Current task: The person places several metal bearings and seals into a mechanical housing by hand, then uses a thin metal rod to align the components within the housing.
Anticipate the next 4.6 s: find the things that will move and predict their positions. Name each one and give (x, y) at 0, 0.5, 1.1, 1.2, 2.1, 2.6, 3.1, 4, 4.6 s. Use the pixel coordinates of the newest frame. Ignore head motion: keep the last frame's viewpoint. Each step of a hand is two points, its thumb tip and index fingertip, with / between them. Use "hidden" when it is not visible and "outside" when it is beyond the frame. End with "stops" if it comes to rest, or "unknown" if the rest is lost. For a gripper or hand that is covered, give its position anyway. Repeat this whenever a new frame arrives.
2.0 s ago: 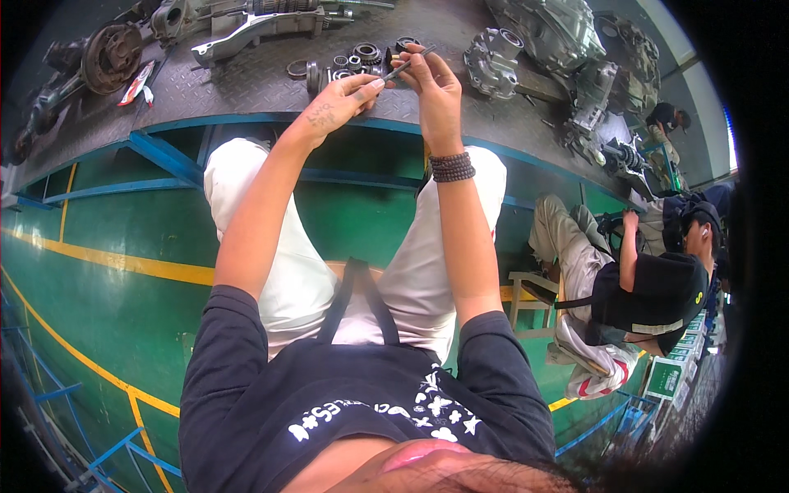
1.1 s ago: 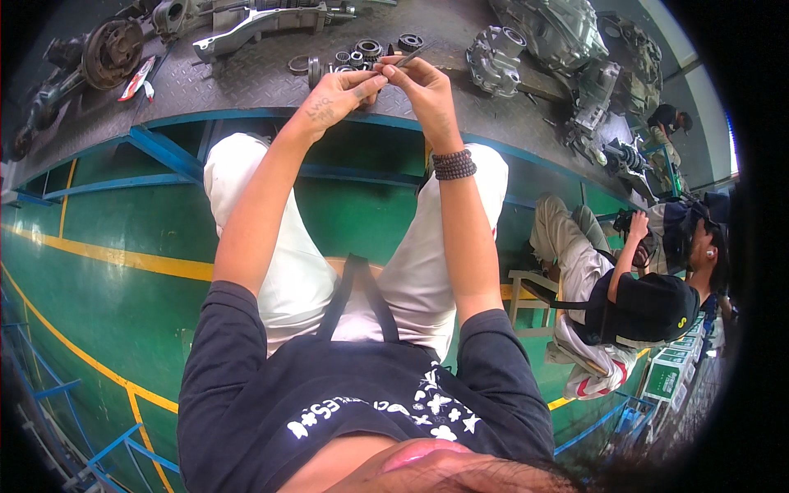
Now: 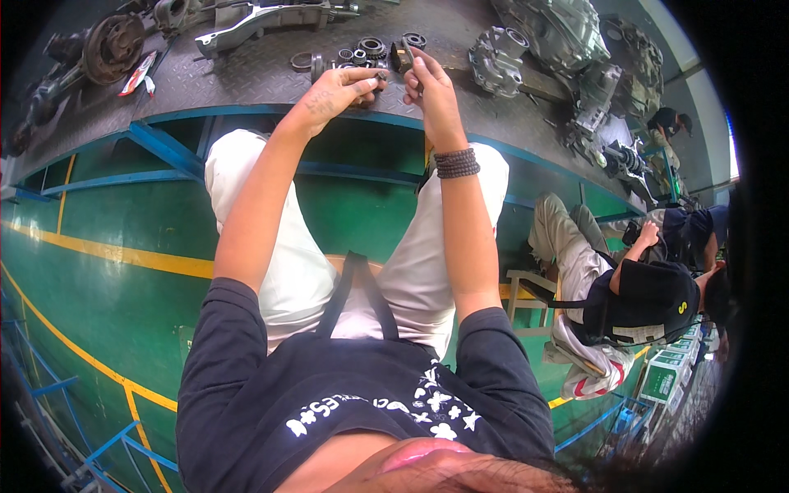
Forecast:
thin metal rod: (411, 58) (390, 51) (380, 46) (378, 55) (385, 59) (384, 70) (389, 64) stops
thin metal rod: (377, 81) (351, 91) (351, 82) stops
left hand: (378, 79)/(386, 73) (364, 62)/(370, 61) (357, 67)/(367, 59) (360, 68)/(370, 59) (361, 69)/(377, 64) (357, 75)/(376, 66) stops
right hand: (415, 59)/(404, 50) (403, 60)/(388, 69) (393, 61)/(380, 74) (391, 62)/(379, 73) (407, 53)/(404, 81) (407, 54)/(410, 84) (408, 53)/(410, 83) (404, 59)/(397, 82) (408, 56)/(400, 80)

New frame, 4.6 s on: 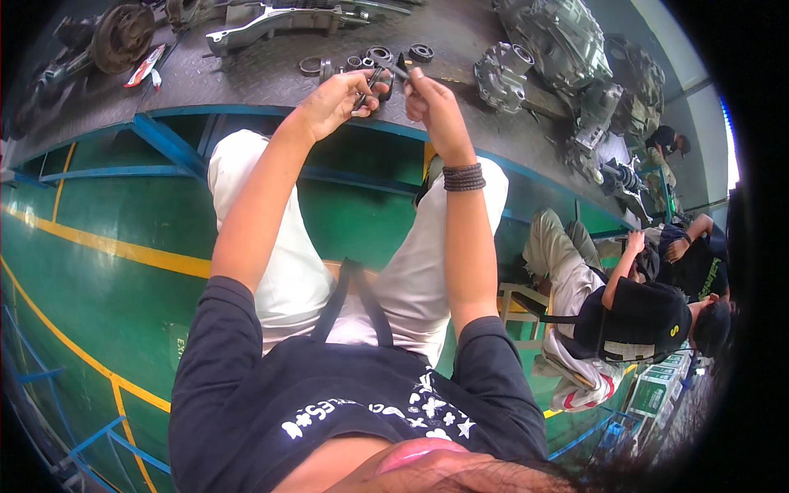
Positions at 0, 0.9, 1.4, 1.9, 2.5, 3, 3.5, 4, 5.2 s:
thin metal rod: (397, 70) (433, 57) (384, 96) (384, 76) (376, 75) (391, 61) (385, 72) (374, 71) (371, 65)
thin metal rod: (366, 89) (350, 79) (336, 84) (339, 80) (338, 69) (300, 58) (332, 87) (350, 69) (355, 66)
left hand: (371, 85)/(389, 76) (355, 79)/(372, 65) (336, 91)/(342, 75) (349, 80)/(342, 83) (350, 68)/(341, 63) (297, 36)/(316, 42) (338, 87)/(338, 77) (354, 70)/(353, 59) (363, 68)/(358, 58)
right hand: (420, 68)/(410, 92) (441, 64)/(423, 81) (394, 87)/(396, 96) (378, 73)/(380, 76) (373, 76)/(375, 74) (391, 62)/(393, 60) (378, 71)/(382, 65) (370, 74)/(373, 65) (370, 66)/(371, 56)

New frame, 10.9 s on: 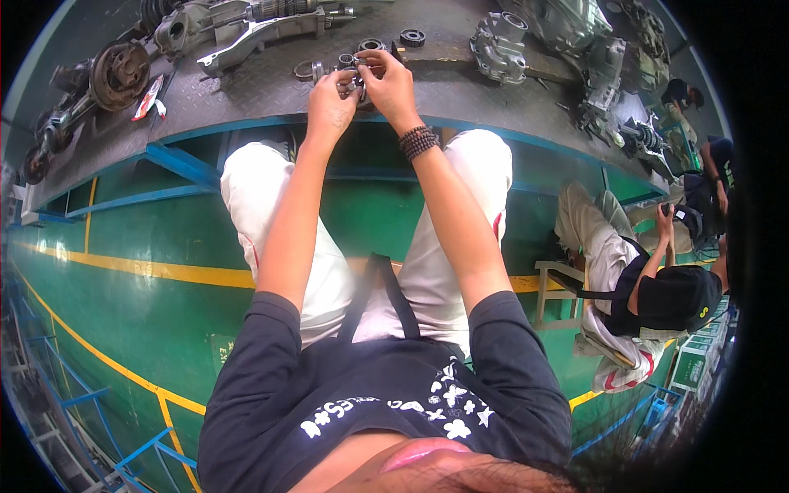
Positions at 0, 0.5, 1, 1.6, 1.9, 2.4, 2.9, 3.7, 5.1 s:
thin metal rod: (349, 84) (338, 65) (334, 65) (340, 59) (337, 65) (338, 65) (340, 63) (334, 65) (330, 67)
left hand: (359, 87)/(351, 71) (343, 63)/(337, 55) (342, 59)/(336, 52) (347, 55)/(342, 47) (343, 63)/(334, 50) (344, 65)/(340, 55) (346, 62)/(340, 55) (340, 60)/(328, 54) (330, 59)/(326, 55)
right hand: (361, 62)/(361, 51) (361, 64)/(362, 54) (361, 66)/(362, 59) (370, 63)/(367, 57) (369, 62)/(367, 57) (369, 61)/(372, 57) stops

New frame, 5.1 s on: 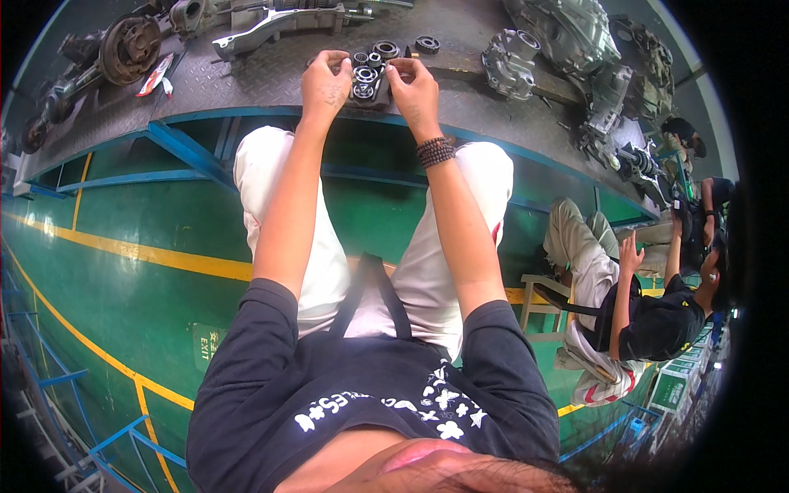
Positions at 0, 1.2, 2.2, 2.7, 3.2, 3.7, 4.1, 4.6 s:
thin metal rod: (346, 64) (346, 77) (354, 63) (363, 65) (363, 64) (354, 64) stops
left hand: (348, 57)/(344, 53) (344, 56)/(336, 55) (357, 58)/(356, 50) (366, 63)/(363, 56) (373, 60)/(366, 55) (356, 59)/(356, 54) (349, 58)/(350, 53) (351, 58)/(349, 54)
right hand: (390, 63)/(394, 60) (395, 62)/(401, 64) (389, 61)/(391, 56) (376, 64)/(380, 56) (376, 64)/(376, 57) (389, 63)/(390, 57) stops

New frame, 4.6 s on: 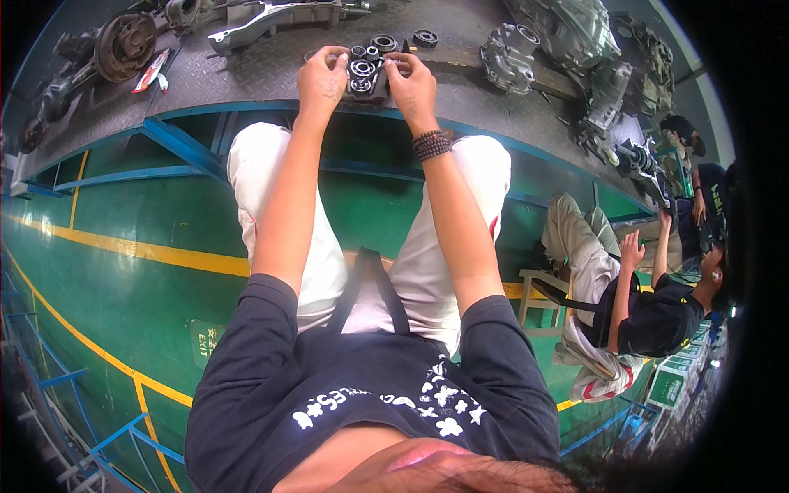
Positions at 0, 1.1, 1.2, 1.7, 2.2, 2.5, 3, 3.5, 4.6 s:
thin metal rod: (387, 62) (395, 62) (404, 57) (432, 75) (418, 65) (426, 61) (513, 111) (509, 101) (427, 59)
thin metal rod: (344, 58) (334, 55) (324, 55) (312, 64) (309, 63) (318, 64) (328, 67) (329, 70) (328, 55)
left hand: (346, 52)/(344, 48) (347, 42)/(331, 40) (334, 36)/(321, 37) (301, 41)/(290, 35) (304, 45)/(290, 38) (315, 45)/(303, 38) (320, 43)/(312, 37) (319, 44)/(316, 39) (333, 44)/(338, 37)
right hand: (388, 57)/(390, 55) (390, 58)/(403, 50) (399, 52)/(411, 47) (439, 59)/(440, 54) (424, 60)/(430, 54) (442, 56)/(448, 47) (514, 104)/(524, 109) (505, 97)/(513, 101) (435, 44)/(436, 49)

